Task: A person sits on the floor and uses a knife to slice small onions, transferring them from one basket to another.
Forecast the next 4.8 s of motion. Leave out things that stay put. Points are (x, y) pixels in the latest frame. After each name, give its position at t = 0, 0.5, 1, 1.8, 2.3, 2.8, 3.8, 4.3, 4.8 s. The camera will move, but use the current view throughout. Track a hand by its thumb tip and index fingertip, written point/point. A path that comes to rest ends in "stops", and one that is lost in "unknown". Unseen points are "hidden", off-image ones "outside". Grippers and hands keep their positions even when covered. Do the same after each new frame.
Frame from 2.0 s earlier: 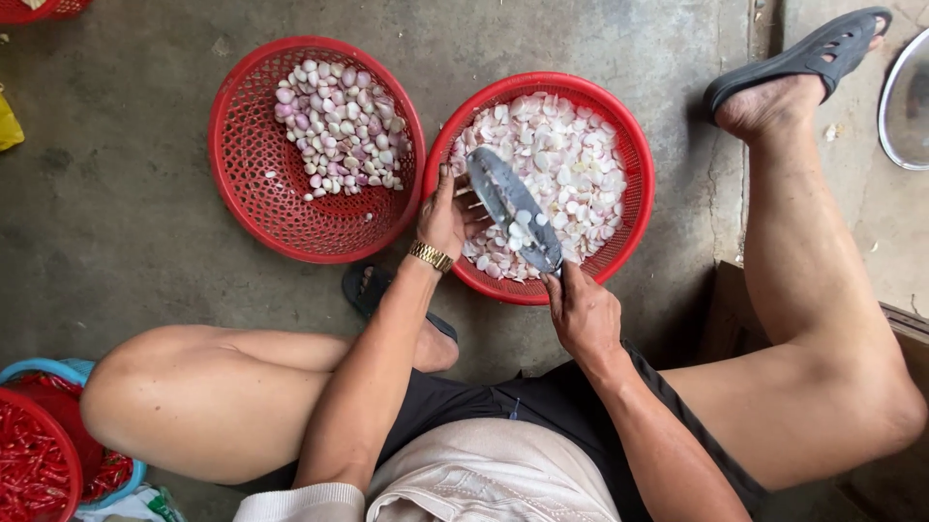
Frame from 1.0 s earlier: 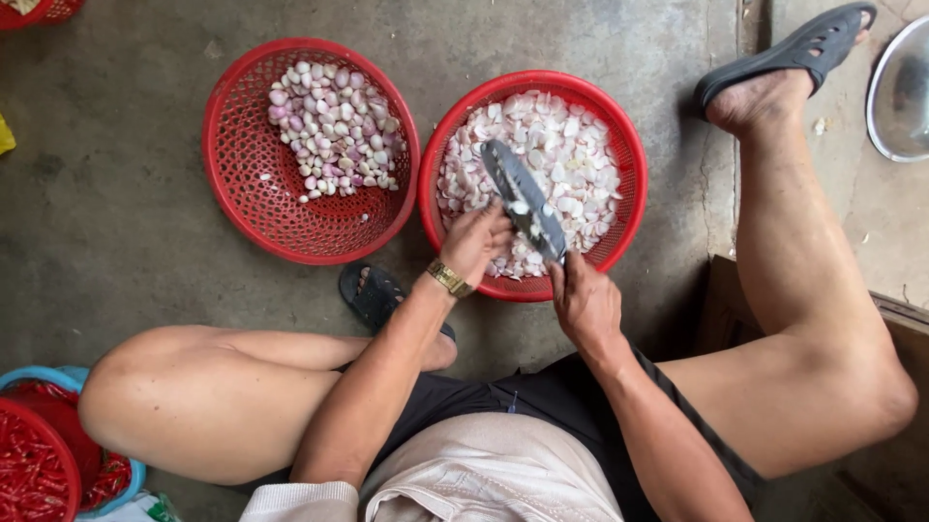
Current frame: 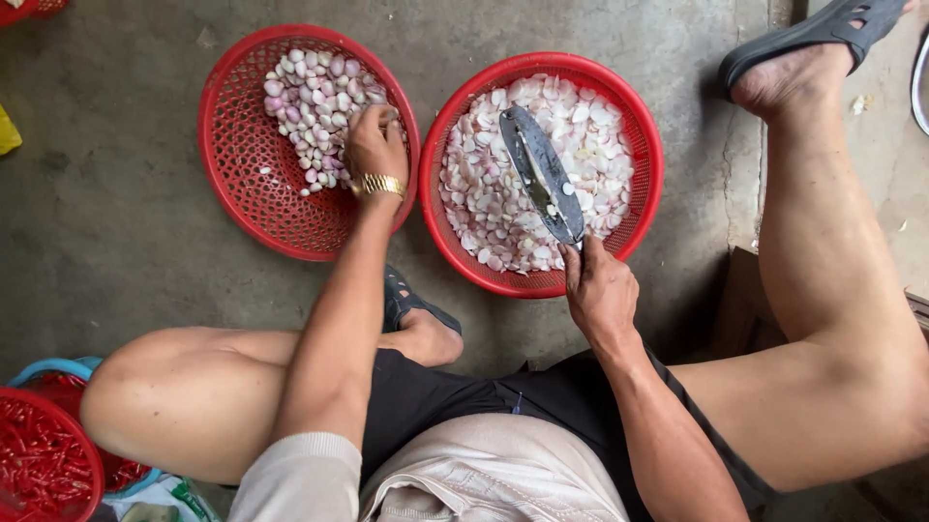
slicing knife with dark blade: (541, 175) (538, 177) (501, 210) (519, 195) (523, 195) (514, 210) (539, 182) stops
left hand: (395, 125)/(395, 115) (379, 125)/(381, 115) (460, 171)/(463, 169) (490, 187)/(498, 182) (489, 174)/(502, 190) (502, 174)/(498, 191) (519, 193)/(517, 208) (449, 123)/(439, 114) (378, 105)/(365, 91)
right hand: (563, 246)/(581, 256) (558, 248)/(574, 260) (541, 274)/(558, 270) (553, 265)/(569, 267) (552, 264)/(568, 268) (548, 278)/(566, 276) (563, 254)/(581, 261) (558, 259)/(576, 265) (557, 254)/(571, 261)

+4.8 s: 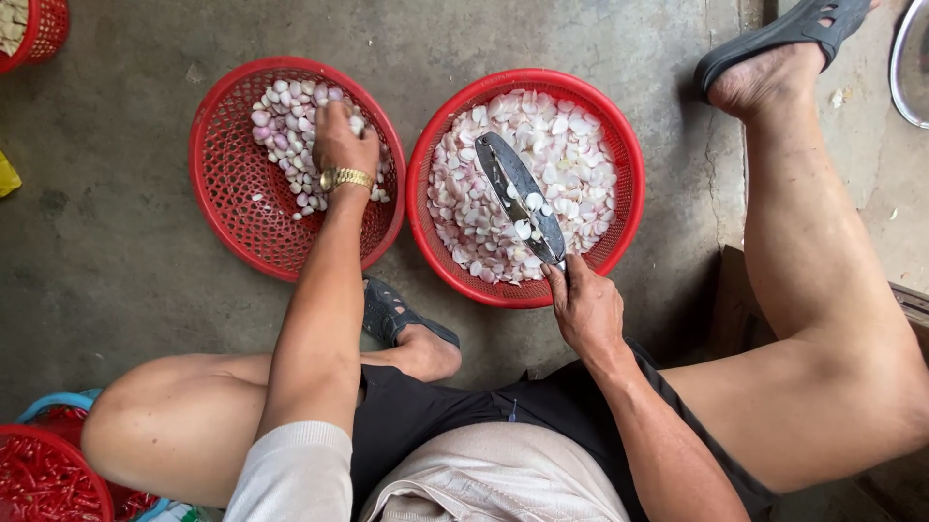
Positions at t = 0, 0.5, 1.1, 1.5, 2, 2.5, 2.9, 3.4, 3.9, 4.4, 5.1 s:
slicing knife with dark blade: (521, 199) (487, 214) (507, 206) (517, 209) (516, 207) (500, 216) (500, 213) (505, 227) (510, 227) (511, 228) (515, 218)
left hand: (365, 126)/(351, 114) (461, 195)/(466, 182) (480, 205)/(486, 197) (483, 210)/(492, 198) (474, 197)/(490, 200) (475, 185)/(483, 188) (482, 182)/(481, 215) (474, 179)/(490, 187) (481, 188)/(491, 197) (493, 192)/(491, 196) (488, 195)/(490, 202)
right hand: (546, 268)/(560, 274) (525, 278)/(543, 271) (536, 274)/(555, 280) (546, 276)/(563, 283) (544, 272)/(564, 281) (534, 280)/(554, 286) (534, 279)/(556, 283) (536, 293)/(556, 300) (540, 296)/(560, 302) (543, 296)/(561, 302) (544, 287)/(565, 294)

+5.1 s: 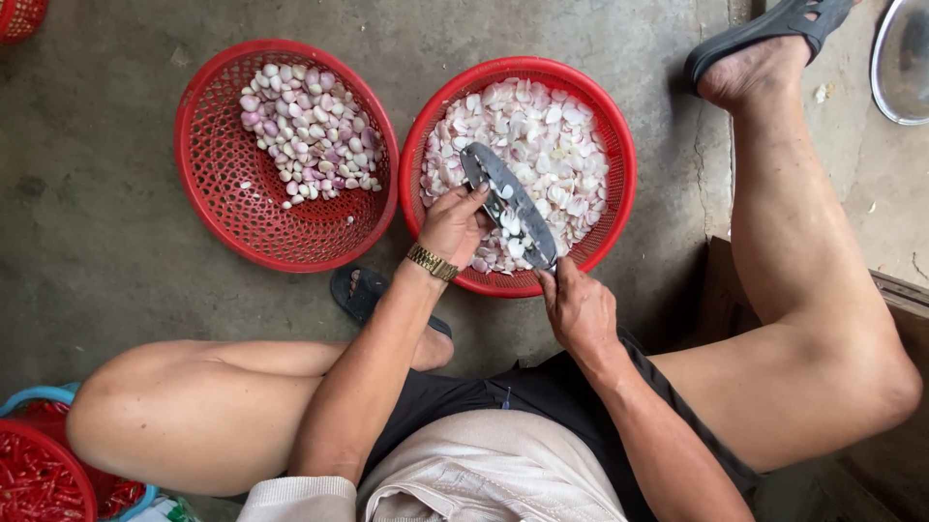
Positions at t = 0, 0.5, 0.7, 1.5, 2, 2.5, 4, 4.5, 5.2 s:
slicing knife with dark blade: (509, 206) (522, 189) (508, 202) (531, 179) (525, 181) (509, 185) (514, 195) (505, 210) (518, 186)
small peeled onion: hidden hidden hidden hidden (358, 143) (447, 175) hidden hidden hidden
left hand: (483, 183)/(485, 190) (484, 181)/(493, 186) (483, 179)/(486, 185) (370, 129)/(370, 122) (369, 141)/(355, 134) (426, 160)/(447, 162) (489, 199)/(487, 223) (489, 195)/(485, 200) (359, 150)/(361, 140)
right hand: (538, 273)/(558, 281) (547, 259)/(566, 268) (538, 270)/(558, 276) (555, 251)/(574, 254) (548, 251)/(566, 257) (536, 258)/(555, 254) (542, 264)/(558, 270) (536, 279)/(556, 280) (545, 256)/(561, 260)

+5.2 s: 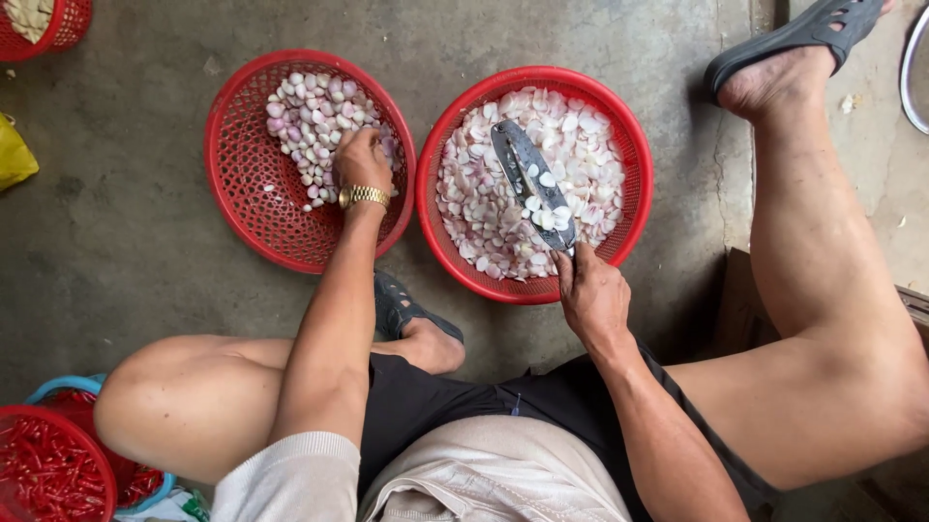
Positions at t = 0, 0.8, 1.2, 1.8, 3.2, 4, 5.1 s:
slicing knife with dark blade: (533, 186) (527, 185) (502, 211) (514, 211) (527, 188) (526, 189) (515, 205)
left hand: (378, 147)/(381, 137) (385, 143)/(391, 139) (464, 180)/(473, 177) (478, 183)/(486, 203) (511, 196)/(514, 215) (390, 154)/(388, 133) (495, 207)/(504, 202)
right hand: (558, 256)/(573, 261) (549, 257)/(561, 260) (539, 274)/(554, 269) (548, 279)/(562, 271) (553, 259)/(570, 257) (551, 259)/(565, 258) (547, 268)/(564, 271)

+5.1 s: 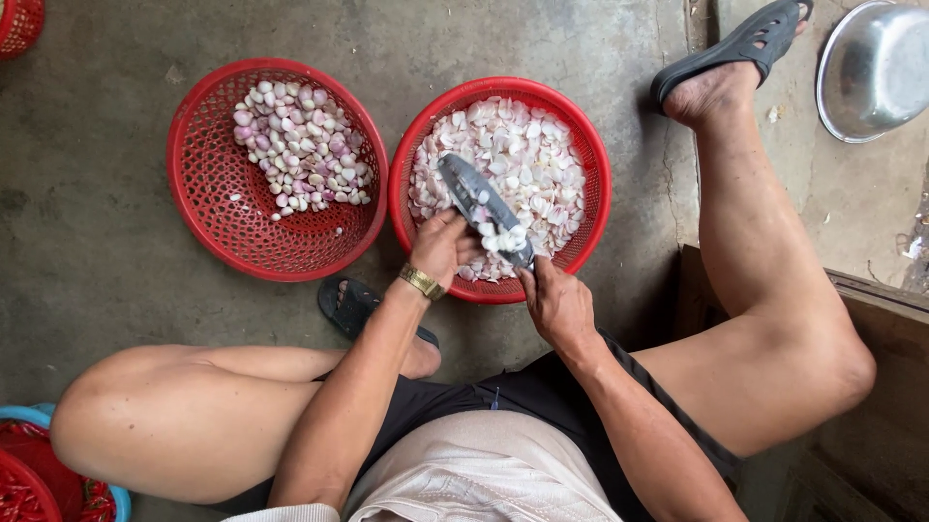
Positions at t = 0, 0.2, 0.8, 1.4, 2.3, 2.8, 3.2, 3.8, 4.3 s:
slicing knife with dark blade: (486, 212) (476, 219) (499, 194) (483, 221) (490, 213) (481, 222) (489, 209) (489, 194) (480, 195)
left hand: (466, 215)/(475, 210) (451, 207)/(457, 202) (480, 219)/(490, 211) (459, 171)/(467, 201) (478, 194)/(470, 215) (466, 188)/(458, 199) (471, 200)/(466, 229) (349, 161)/(335, 154) (347, 151)/(349, 138)
right hand: (520, 272)/(536, 274) (513, 281)/(529, 286) (525, 258)/(541, 269) (519, 282)/(535, 289) (523, 276)/(542, 282) (518, 285)/(534, 287) (521, 270)/(540, 278) (518, 259)/(533, 266) (509, 258)/(521, 261)

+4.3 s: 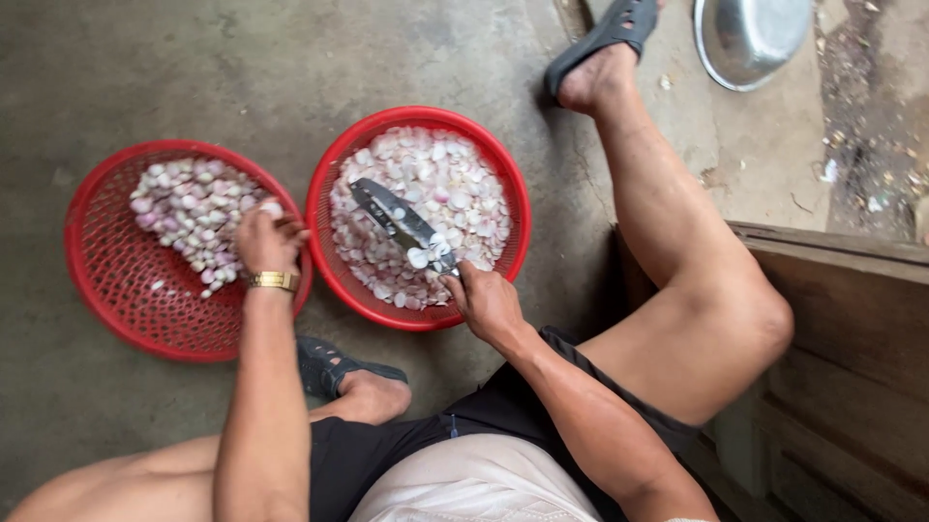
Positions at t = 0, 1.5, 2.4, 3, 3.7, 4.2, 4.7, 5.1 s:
slicing knife with dark blade: (405, 226) (421, 216) (414, 238) (423, 246) (433, 228) (440, 220) stops
left hand: (267, 211)/(266, 198) (394, 230)/(402, 250) (388, 230)/(391, 245) outside (88, 269)/(89, 265) (147, 296)/(161, 290) (26, 317)/(67, 313) (276, 362)/(281, 361)
right hand: (447, 280)/(461, 279) (460, 272)/(481, 279) (459, 292)/(478, 291) (462, 307)/(477, 297) (464, 329)/(472, 312) (437, 348)/(441, 333) (435, 348)/(439, 334) (423, 339)/(426, 340)

